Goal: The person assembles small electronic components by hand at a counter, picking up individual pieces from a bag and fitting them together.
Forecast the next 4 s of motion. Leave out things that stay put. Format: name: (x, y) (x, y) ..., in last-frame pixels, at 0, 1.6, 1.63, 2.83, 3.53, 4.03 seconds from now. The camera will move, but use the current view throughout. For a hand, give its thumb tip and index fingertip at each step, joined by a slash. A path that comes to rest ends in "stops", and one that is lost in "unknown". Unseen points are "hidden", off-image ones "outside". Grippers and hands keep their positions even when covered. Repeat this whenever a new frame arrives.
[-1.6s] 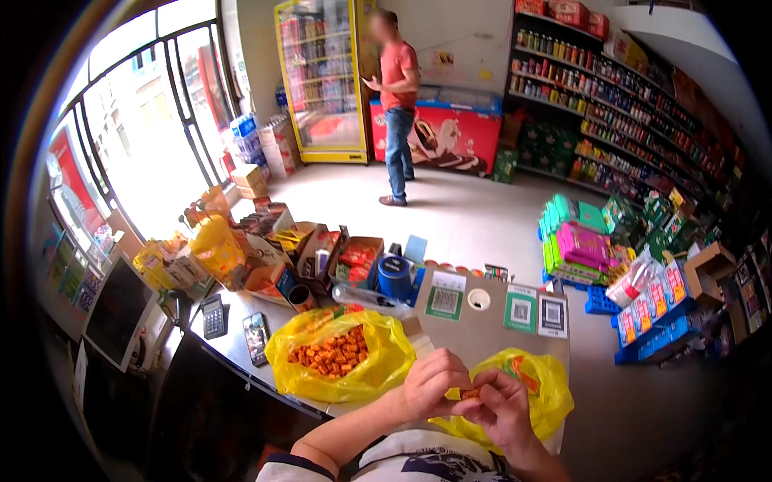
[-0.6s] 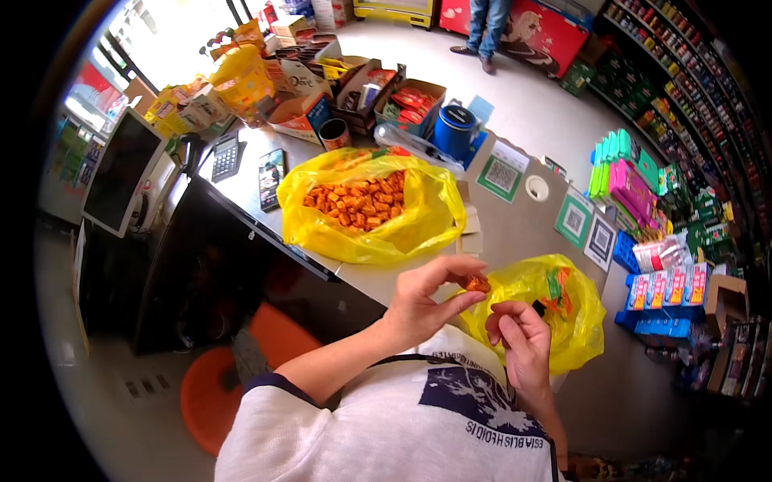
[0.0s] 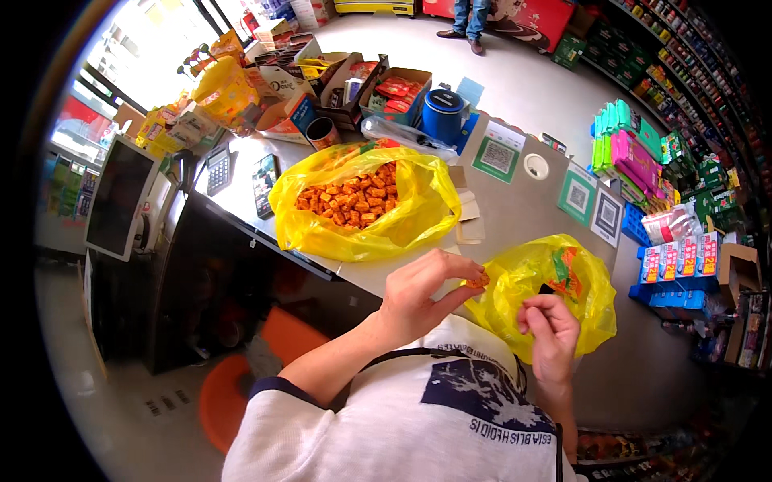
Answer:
orange foil-wrapped piece: (478, 280) (501, 325) (500, 326) (469, 309) hidden hidden
left hand: (471, 289)/(470, 274) (494, 350)/(504, 309) (494, 352)/(504, 310) (479, 331)/(483, 305) (389, 204)/(390, 198) (451, 265)/(451, 262)
right hand: (531, 311)/(527, 304) (494, 329)/(499, 312) (495, 331)/(500, 313) (470, 322)/(467, 301) (562, 312)/(568, 304) (547, 305)/(554, 294)

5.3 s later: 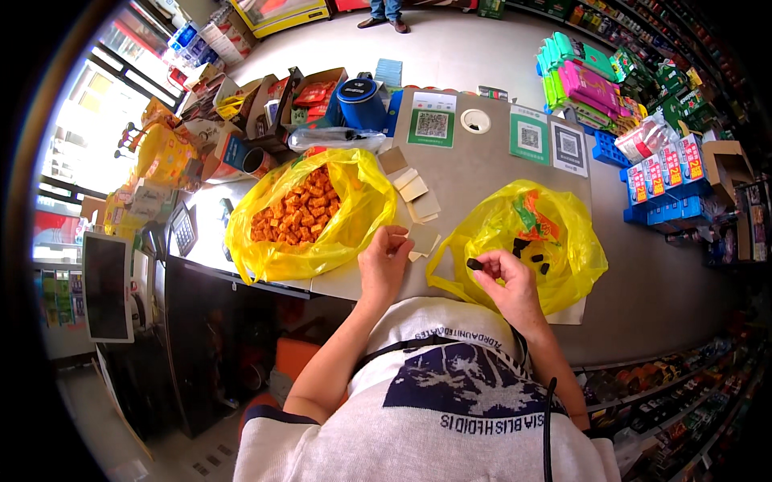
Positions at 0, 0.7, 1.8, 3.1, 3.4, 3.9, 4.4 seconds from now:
small black piece: (474, 264) (459, 259) (460, 269) (463, 275) (459, 283) (471, 285) (472, 290)
orange and silver foil wrapper: (419, 253) (450, 260) (460, 263) (463, 269) (462, 279) (468, 281) (472, 283)
left hand: (408, 243)/(404, 238) (441, 250)/(443, 246) (453, 276)/(449, 244) (453, 285)/(447, 280) (452, 286)/(447, 283) (464, 293)/(460, 283) (464, 304)/(459, 290)
right hand: (478, 275)/(481, 263) (469, 271)/(470, 257) (471, 278)/(473, 270) (470, 287)/(469, 276) (486, 286)/(477, 276) (487, 291)/(480, 276) (481, 302)/(482, 284)

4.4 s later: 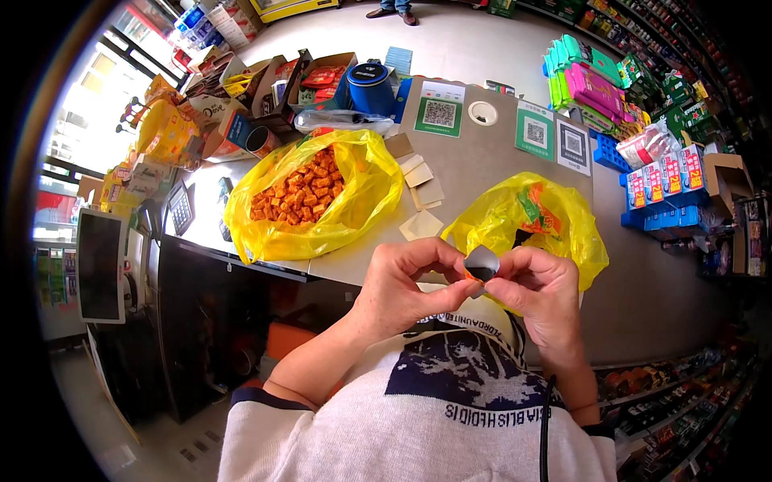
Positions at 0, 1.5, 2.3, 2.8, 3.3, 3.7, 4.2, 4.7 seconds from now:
small black piece: (480, 274) (489, 275) (484, 272) hidden hidden hidden hidden (485, 238)
orange and silver foil wrapper: (480, 266) (490, 264) (486, 278) (484, 287) (483, 292) (483, 286) (492, 253) (489, 234)
left hand: (471, 287)/(467, 273) (474, 288)/(470, 268) (470, 284)/(470, 268) (474, 292)/(482, 272) (476, 298)/(482, 277) (477, 290)/(483, 271) (481, 271)/(485, 207) (484, 262)/(468, 235)
right hand: (489, 285)/(490, 268) (507, 276)/(500, 261) (498, 274)/(493, 265) (501, 297)/(497, 285) (500, 302)/(500, 291) (502, 296)/(498, 287) (498, 265)/(502, 251) (495, 255)/(501, 232)

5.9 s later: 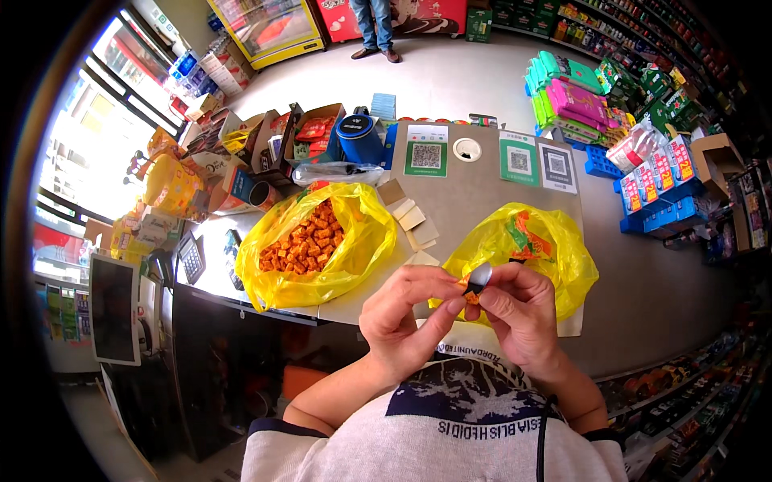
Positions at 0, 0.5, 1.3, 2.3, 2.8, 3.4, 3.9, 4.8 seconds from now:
orange and silver foil wrapper: (475, 286) (472, 299) (474, 303) (473, 319) (477, 309) (473, 320) (475, 312) (484, 315)
left hand: (457, 303)/(451, 291) (457, 312)/(452, 299) (457, 313)/(451, 300) (464, 324)/(460, 304) (466, 318)/(453, 307) (465, 321)/(453, 313) (466, 320)/(459, 299) (475, 327)/(468, 320)
right hand: (487, 296)/(482, 278) (484, 305)/(480, 294) (481, 311)/(475, 290) (479, 328)/(479, 314) (485, 319)/(482, 301) (482, 326)/(479, 306) (482, 330)/(480, 305) (496, 316)/(487, 304)

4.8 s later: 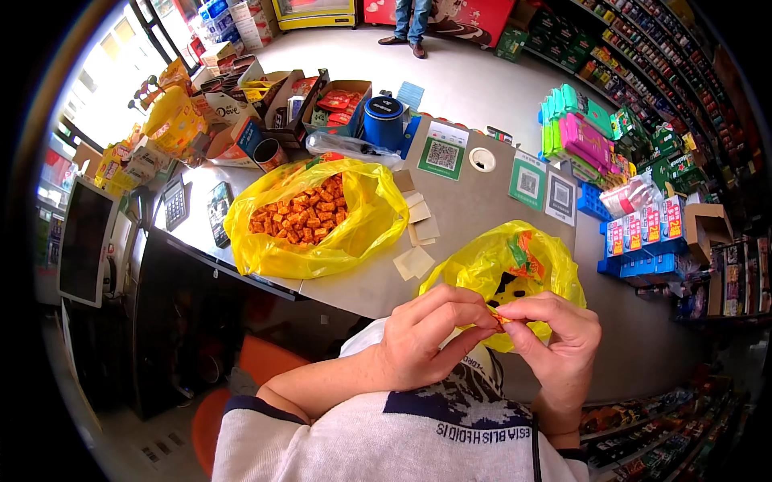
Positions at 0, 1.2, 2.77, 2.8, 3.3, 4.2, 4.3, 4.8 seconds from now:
orange and silver foil wrapper: (499, 318) (497, 335) (489, 327) (490, 327) (491, 324) (488, 323) (486, 321) (482, 312)
right hand: (510, 321)/(509, 308) (508, 327)/(504, 313) (492, 337)/(499, 319) (492, 336)/(500, 317) (489, 335)/(499, 314) (490, 337)/(495, 312) (490, 334)/(492, 308) (492, 315)/(492, 297)

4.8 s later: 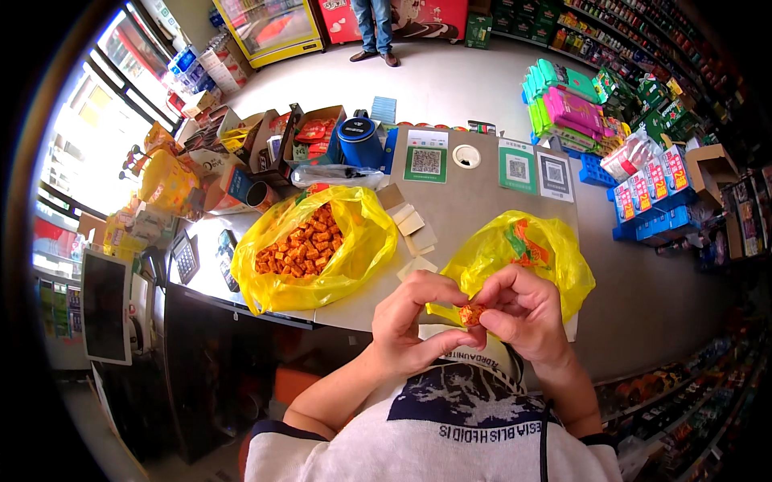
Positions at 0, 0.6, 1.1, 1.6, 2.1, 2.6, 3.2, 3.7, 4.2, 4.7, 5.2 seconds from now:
small black piece: hidden hidden hidden hidden hidden (509, 294) (474, 309) (480, 307) (478, 310) (478, 314) (492, 309)
orange and silver foil wrapper: (419, 268) (419, 268) (419, 268) (419, 268) (415, 273) (450, 288) (470, 311) (474, 310) (475, 302) (477, 301) (488, 303)
left hand: (473, 338)/(458, 299) (458, 321)/(454, 304) (324, 249)/(324, 233) (419, 280)/(408, 263) (406, 275)/(402, 263) (439, 286)/(438, 287) (463, 304)/(473, 308) (468, 303)/(480, 315) (467, 302)/(480, 314) (469, 303)/(479, 320) (471, 313)/(471, 303)
right hand: (482, 316)/(479, 298) (462, 319)/(470, 299) (535, 295)/(535, 282) (521, 287)/(524, 265) (522, 292)/(526, 277) (511, 301)/(513, 289) (482, 317)/(482, 306) (484, 320)/(491, 299) (486, 319)/(488, 304) (485, 322)/(488, 307) (496, 319)/(504, 304)

